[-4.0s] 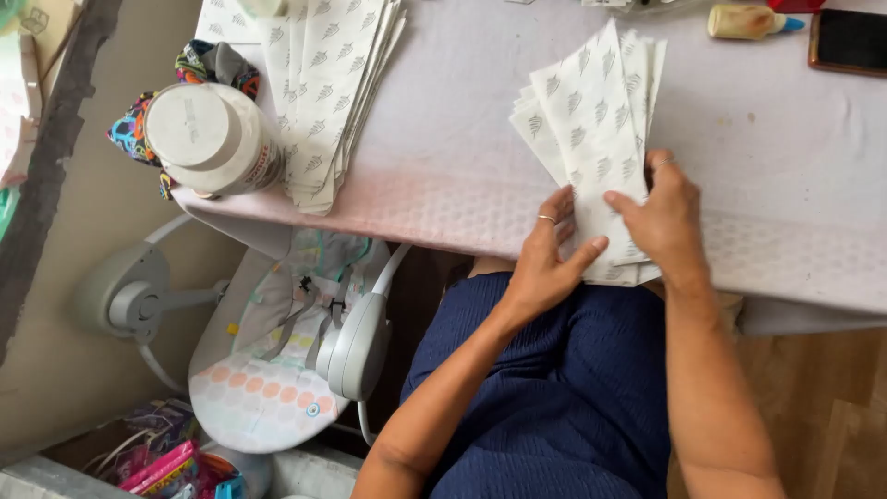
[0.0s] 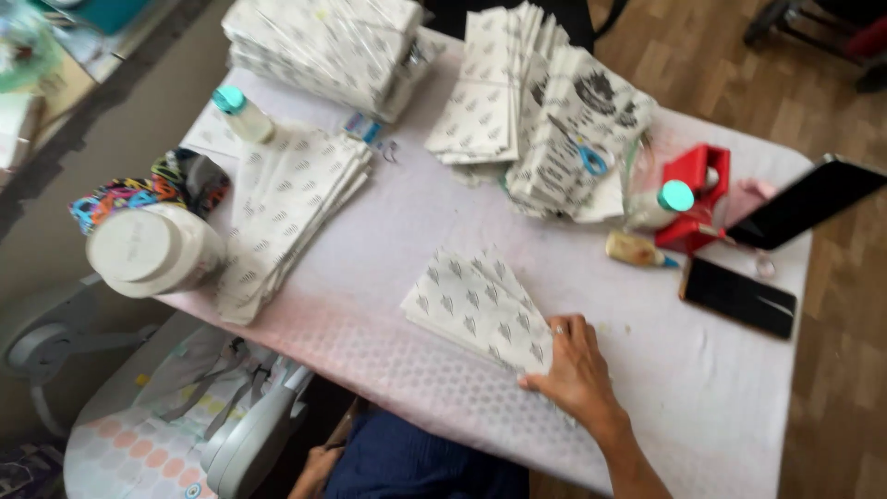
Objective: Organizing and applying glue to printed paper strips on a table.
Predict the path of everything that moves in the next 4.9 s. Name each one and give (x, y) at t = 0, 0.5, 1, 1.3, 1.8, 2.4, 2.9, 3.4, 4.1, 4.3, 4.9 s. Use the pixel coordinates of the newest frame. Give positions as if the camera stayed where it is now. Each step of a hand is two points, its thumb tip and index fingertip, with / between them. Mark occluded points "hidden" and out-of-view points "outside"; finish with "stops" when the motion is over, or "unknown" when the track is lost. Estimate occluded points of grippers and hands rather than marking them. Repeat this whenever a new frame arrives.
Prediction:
stack of printed paper strips: (485, 319) (498, 325) (507, 339) (507, 339) (507, 339) (507, 344) (478, 372) (511, 379) (519, 386) (520, 387) (513, 393)
dark navy fabric pouch: hidden (299, 452) outside outside outside stops
right hand: (524, 393)/(550, 337) (518, 393)/(548, 328) outside outside (543, 484)/(551, 491) (529, 423)/(579, 385) (556, 426)/(561, 412) (580, 447)/(619, 424) (635, 465)/(641, 467) (651, 472)/(653, 475) (619, 477)/(645, 459)

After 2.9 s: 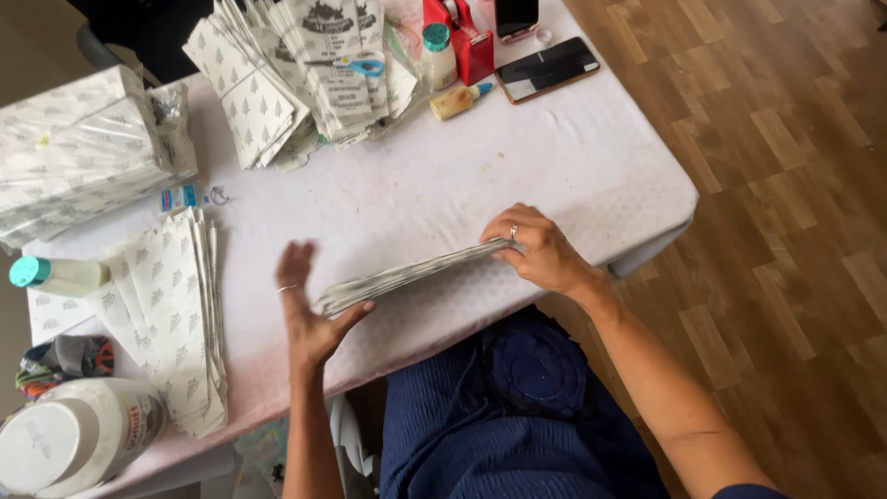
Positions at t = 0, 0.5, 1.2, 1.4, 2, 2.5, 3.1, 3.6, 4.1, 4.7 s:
stack of printed paper strips: (413, 273) (439, 254) (449, 254) (449, 254) (450, 263) stops
left hand: (376, 302)/(288, 244) (392, 289)/(334, 237) (401, 283)/(356, 242) (400, 284)/(356, 245) (399, 283)/(367, 252) (397, 284)/(368, 252) stops
right hand: (494, 253)/(484, 238) (518, 248)/(528, 209) (561, 224)/(565, 221) (572, 217)/(575, 217) (559, 242)/(564, 214) (554, 235)/(545, 220) (564, 228)/(552, 219) (550, 236)/(546, 232) (545, 242)/(549, 234) (529, 242)/(538, 233)

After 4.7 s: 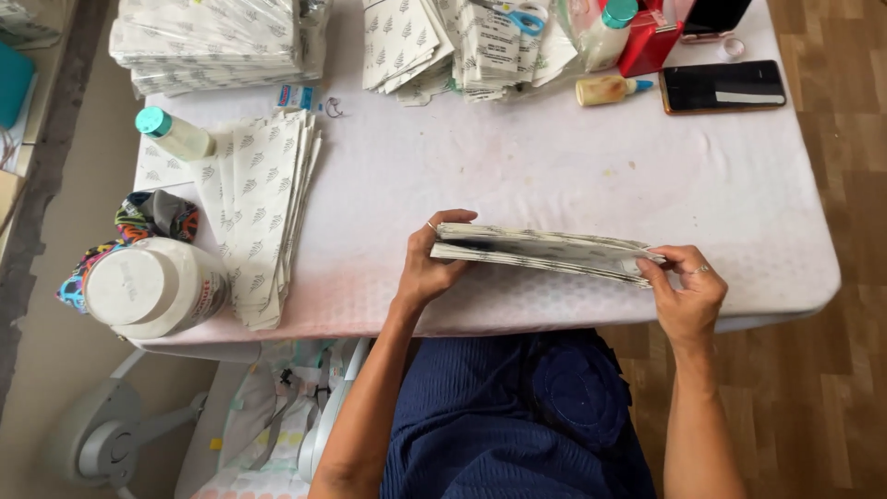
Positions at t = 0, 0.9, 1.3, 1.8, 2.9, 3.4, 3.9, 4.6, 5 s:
stack of printed paper strips: (543, 251) (543, 247) (542, 247) (544, 252) (543, 250) (544, 249) (541, 266) (546, 319) (591, 374)
left hand: (480, 258)/(472, 217) (483, 254)/(474, 215) (484, 255)/(472, 213) (485, 256)/(476, 214) (485, 256)/(476, 218) (486, 256)/(480, 219) (492, 271)/(482, 231) (458, 301)/(423, 211) (610, 382)/(584, 374)
right hand: (633, 259)/(647, 253) (662, 257)/(665, 250) (637, 270)/(646, 261) (649, 275)/(660, 262) (651, 287)/(659, 278) (661, 278)/(665, 264) (626, 282)/(641, 257) (651, 322)/(682, 277) (593, 363)/(604, 347)

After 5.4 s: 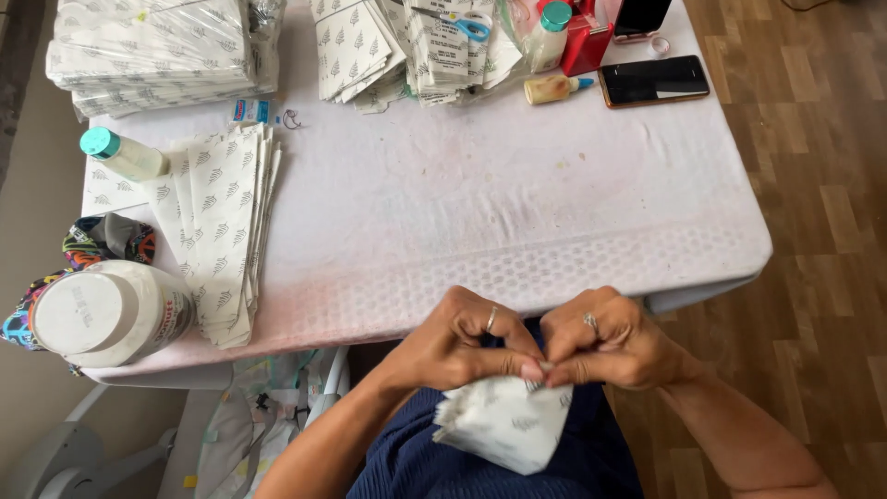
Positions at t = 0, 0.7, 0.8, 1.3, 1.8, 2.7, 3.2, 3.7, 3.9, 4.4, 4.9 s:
stack of printed paper strips: (510, 413) (500, 385) (520, 316) (460, 252) (453, 271) (296, 64) outside outside (480, 91) stops
blue-handled scissors: (462, 25) (462, 25) (462, 25) (462, 25) (462, 25) (462, 25) (493, 6) outside (517, 0) (464, 40) (478, 47)
left hand: (541, 379)/(541, 372) (526, 348)/(513, 297) (489, 371)/(489, 278) (404, 274)/(389, 240) (412, 283)/(407, 262) (389, 120)/(370, 110) (351, 31)/(345, 23) outside (403, 2)/outside (184, 245)/(167, 202) (355, 224)/(319, 205)
right hand: (541, 383)/(553, 385) (537, 321)/(526, 289) (565, 299)/(560, 277) (537, 264)/(538, 230) (524, 278)/(516, 249) (426, 135)/(418, 123) (448, 22)/(446, 8) outside outside (468, 22)/outside (442, 204)/(431, 198)

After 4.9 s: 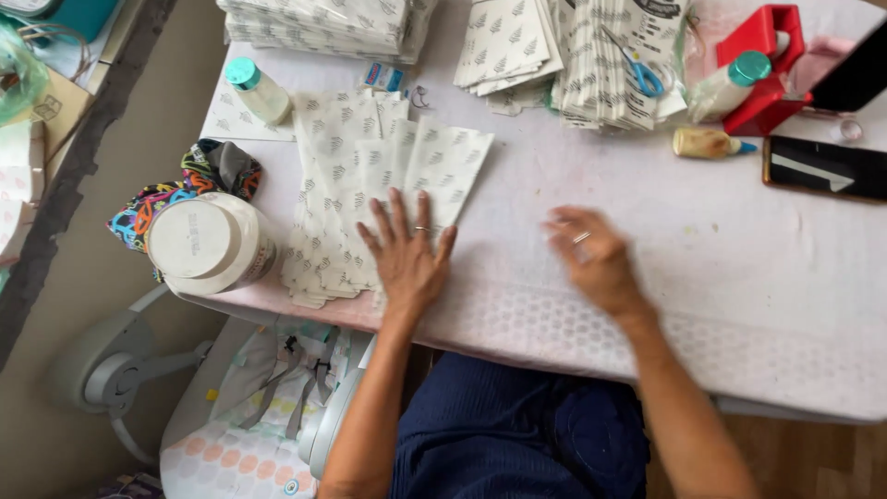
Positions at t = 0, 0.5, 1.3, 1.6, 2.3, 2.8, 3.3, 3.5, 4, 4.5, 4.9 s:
leaf-print tapered paper strip: (441, 187) (594, 235) (605, 256) (602, 252) (606, 257) (736, 275) (734, 273) (734, 273) (734, 273) (840, 300) outside
leaf-print tapered paper strip: hidden (497, 227) (504, 224) (504, 224) (504, 224) (623, 255) (619, 257) (619, 254) (619, 256) (739, 279) (824, 289)
left hand: (455, 225)/(423, 192) (481, 268)/(488, 230) (591, 366)/(588, 358) (588, 356)/(585, 351) (549, 345)/(567, 346) (600, 347)/(616, 326) (595, 371)/(593, 360) (596, 364)/(592, 358) (585, 357)/(605, 334) (689, 386)/(724, 357) (768, 393)/(805, 368)
right hand: (556, 236)/(547, 226) (564, 334)/(560, 307) (605, 367)/(609, 363) (600, 358)/(610, 361) (595, 354)/(596, 334) (715, 364)/(714, 344) (606, 369)/(612, 364) (608, 362)/(614, 362) (641, 361)/(641, 353) (811, 395)/(823, 375) (857, 396)/(870, 377)

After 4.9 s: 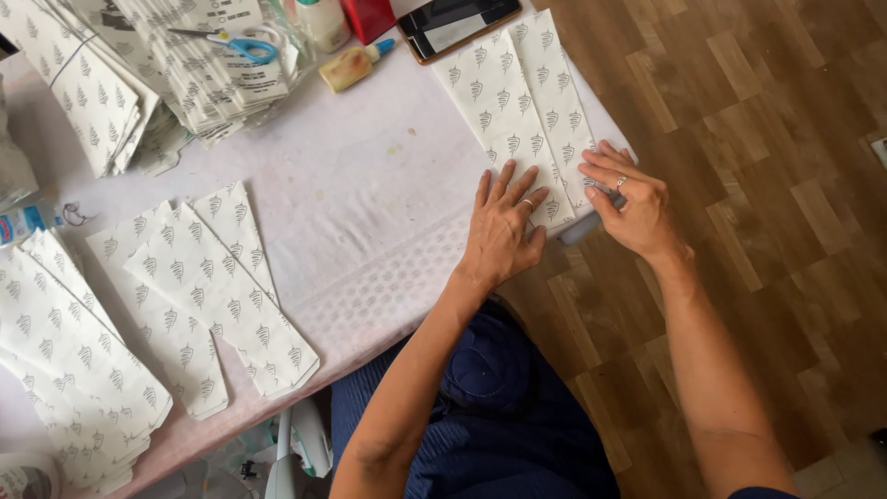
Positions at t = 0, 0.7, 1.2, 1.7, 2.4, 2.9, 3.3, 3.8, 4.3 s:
leaf-print tapered paper strip: (557, 104) (563, 105) (563, 105) (552, 86) (551, 94) stops
leaf-print tapered paper strip: (219, 294) (219, 294) (219, 294) (219, 294) (219, 294) (269, 257) (390, 180) (394, 180) (398, 184)
leaf-print tapered paper strip: (238, 236) (238, 236) (238, 236) (238, 236) (238, 236) (234, 299) (300, 229) (314, 241) (314, 241)
left hand: (538, 231)/(547, 191) (551, 231)/(546, 180) (559, 216)/(541, 173) (550, 210)/(537, 176) (547, 212)/(525, 171) (318, 307)/(289, 271) (392, 232)/(376, 208) (430, 283)/(429, 265) (461, 279)/(455, 276)
right hand: (583, 188)/(576, 168) (602, 130)/(596, 133) (613, 135)/(606, 139) (577, 176)/(573, 148) (586, 165)/(583, 141) (490, 208)/(479, 189) (445, 261)/(431, 237) (468, 271)/(455, 254) (467, 271)/(469, 264)

